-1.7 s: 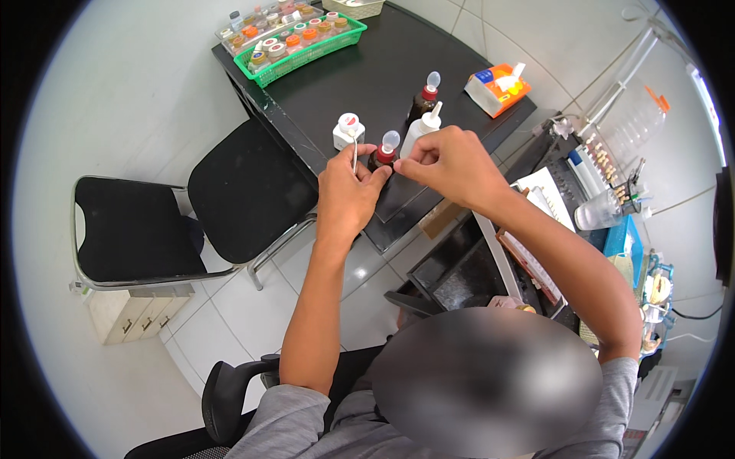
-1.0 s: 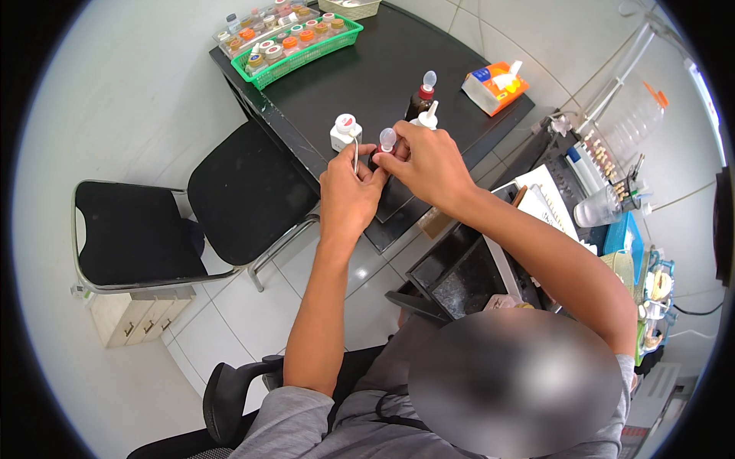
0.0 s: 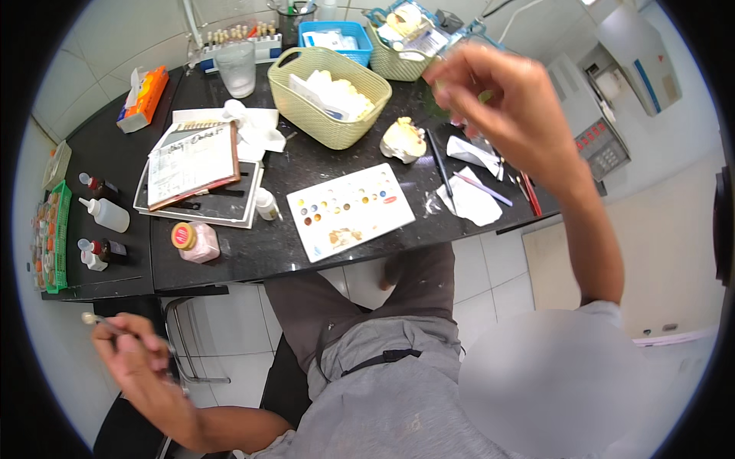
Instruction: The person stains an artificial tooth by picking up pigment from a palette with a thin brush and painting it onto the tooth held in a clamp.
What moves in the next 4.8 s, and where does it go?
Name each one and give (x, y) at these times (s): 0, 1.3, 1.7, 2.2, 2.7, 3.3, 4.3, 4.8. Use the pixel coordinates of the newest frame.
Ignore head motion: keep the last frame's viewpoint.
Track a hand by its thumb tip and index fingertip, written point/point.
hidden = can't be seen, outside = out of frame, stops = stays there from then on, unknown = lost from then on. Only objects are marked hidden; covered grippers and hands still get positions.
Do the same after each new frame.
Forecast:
metal clamp with artificial tooth: (113, 328) (388, 280) (381, 275) (370, 268) (370, 271) (381, 271) (384, 265) (385, 259)
thin dark-handled brush: (439, 163) (437, 172) (499, 167) (512, 230) (511, 227) (478, 226) (478, 225) (454, 239)
left hand: (128, 333)/(129, 319) (389, 275)/(384, 263) (385, 276)/(380, 266) (377, 270)/(372, 268) (376, 276)/(371, 269) (386, 274)/(380, 266) (387, 271)/(384, 263) (387, 267)/(386, 257)
right hand: (435, 96)/(436, 93) (403, 177)/(402, 173) (479, 168)/(477, 158) (488, 219)/(490, 213) (493, 217)/(496, 214) (435, 223)/(441, 215) (437, 226)/(441, 217) (411, 243)/(414, 232)

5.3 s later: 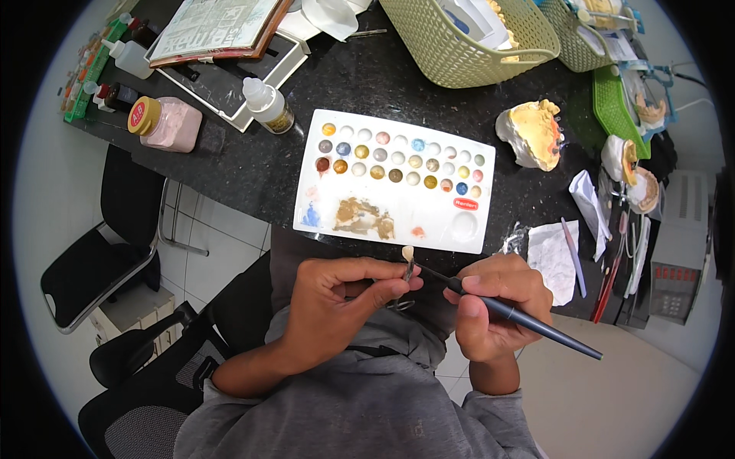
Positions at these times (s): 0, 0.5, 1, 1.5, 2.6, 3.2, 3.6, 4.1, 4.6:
thin dark-handled brush: (512, 313) (511, 309) (510, 311) (508, 312) (508, 308) (512, 302) (515, 306) (516, 309) (520, 296)
left hand: (403, 286)/(411, 269) (407, 288)/(413, 269) (406, 292)/(408, 272) (407, 291)/(408, 273) (404, 284)/(410, 271) (399, 281)/(414, 271) (390, 280)/(409, 286) (386, 279)/(407, 288) (391, 285)/(410, 285)
right hand: (458, 287)/(471, 277) (458, 288)/(472, 277) (459, 289)/(476, 275) (461, 287)/(473, 278) (458, 285)/(469, 275) (462, 284)/(477, 271) (470, 282)/(483, 271) (469, 284)/(479, 276) (475, 282)/(485, 269)

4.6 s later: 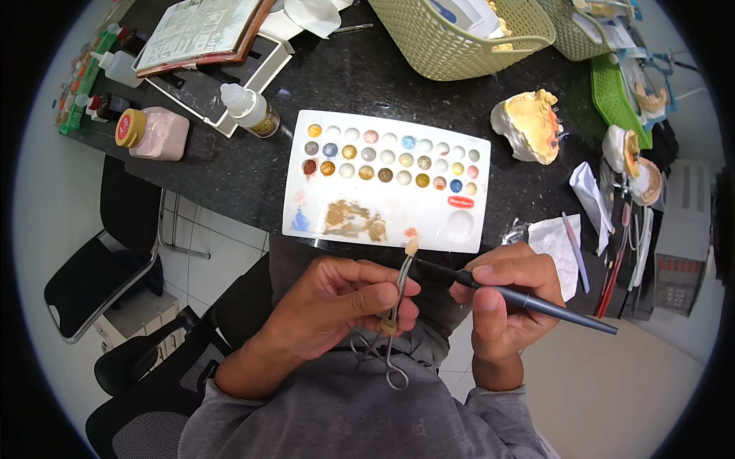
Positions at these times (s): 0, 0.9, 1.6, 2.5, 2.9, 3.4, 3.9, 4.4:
metal clamp with artificial tooth: (401, 282) (404, 291) (414, 283) (414, 286) (409, 284) (409, 278) (427, 289) (424, 292)
thin dark-handled brush: (519, 298) (546, 308) (532, 321) (520, 320) (514, 326) (509, 321) (547, 305) (534, 313)
left hand: (386, 288)/(406, 287) (393, 309)/(407, 283) (417, 297)/(422, 285) (415, 293)/(425, 286) (402, 287)/(422, 285) (398, 284)/(424, 278) (409, 290)/(435, 298) (414, 293)/(436, 299)
right hand: (472, 283)/(482, 270) (506, 276)/(519, 269) (503, 302)/(517, 291) (478, 304)/(497, 282) (468, 299)/(482, 288) (461, 292)/(476, 283) (508, 278)/(516, 270) (496, 294)/(507, 282)

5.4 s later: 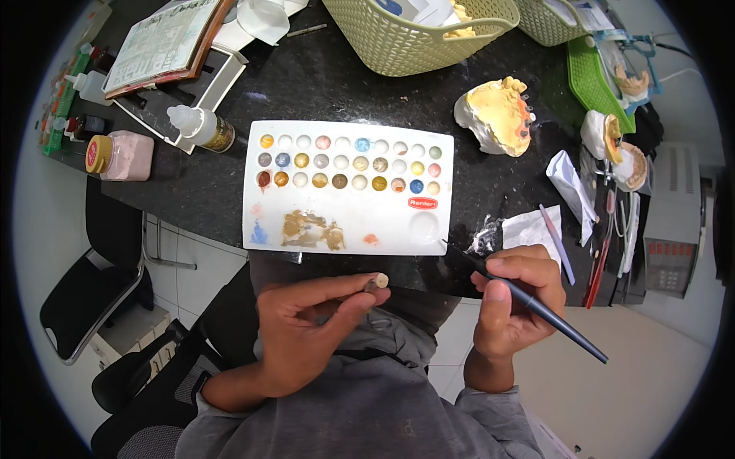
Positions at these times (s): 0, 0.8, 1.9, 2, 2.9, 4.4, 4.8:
metal clamp with artificial tooth: (370, 287) (379, 276) (381, 274) (381, 274) (373, 304) (293, 289) (299, 294)
thin dark-handled brush: (528, 301) (502, 330) (499, 329) (499, 327) (558, 345) (432, 191) (400, 173)
left hand: (369, 300)/(377, 276) (367, 290)/(370, 273) (371, 291)/(372, 275) (372, 291)/(372, 275) (371, 305)/(377, 285) (305, 290)/(300, 271) (306, 301)/(303, 273)
right hand: (488, 279)/(498, 262) (462, 311)/(476, 296) (455, 302)/(459, 292) (454, 301)/(459, 292) (546, 325)/(550, 316) (363, 194)/(384, 176) (338, 180)/(356, 173)

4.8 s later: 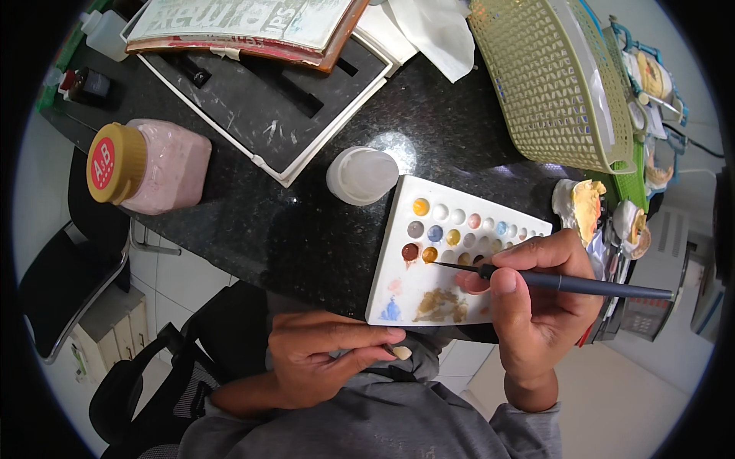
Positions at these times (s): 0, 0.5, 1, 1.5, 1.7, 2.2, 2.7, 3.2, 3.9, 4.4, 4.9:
metal clamp with artificial tooth: (386, 348) (386, 349) (386, 337) (385, 320) stops
thin dark-handled brush: (556, 282) (555, 276) (577, 314) (499, 391) (498, 388) (520, 379) (501, 388) (501, 388) (517, 343) (515, 385) (507, 383)
left hand: (390, 353)/(394, 329) (390, 353)/(393, 330) (389, 339)/(391, 330) (387, 332)/(385, 320) stops
right hand: (490, 267)/(505, 262) (490, 264)/(504, 260) (547, 322)/(549, 288) (455, 367)/(471, 361) (454, 364)/(470, 356) (477, 368)/(497, 356) (455, 361)/(471, 355) (457, 367)/(474, 355) (469, 306)/(484, 293) (474, 366)/(489, 355) (458, 365)/(471, 355)

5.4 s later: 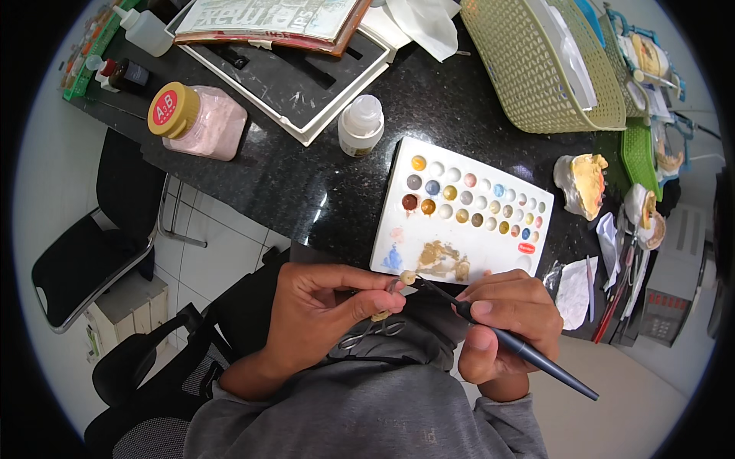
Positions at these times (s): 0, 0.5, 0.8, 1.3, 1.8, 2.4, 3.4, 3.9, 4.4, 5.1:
metal clamp with artificial tooth: (393, 287) (379, 301) (460, 357) (469, 319) (484, 308) stops
thin dark-handled brush: (510, 341) (591, 366) (580, 382) (574, 366) (586, 359) (571, 356) (571, 356) (569, 356) stops
left hand: (392, 297)/(390, 287) (388, 304)/(390, 291) (460, 348)/(467, 339) (473, 315)/(475, 299) (479, 315)/(485, 302) stops
right hand: (460, 319)/(473, 306) (573, 374)/(595, 359) (576, 357)/(584, 352) (562, 346)/(573, 342) (575, 348)/(582, 334) (536, 339)/(551, 334) stops

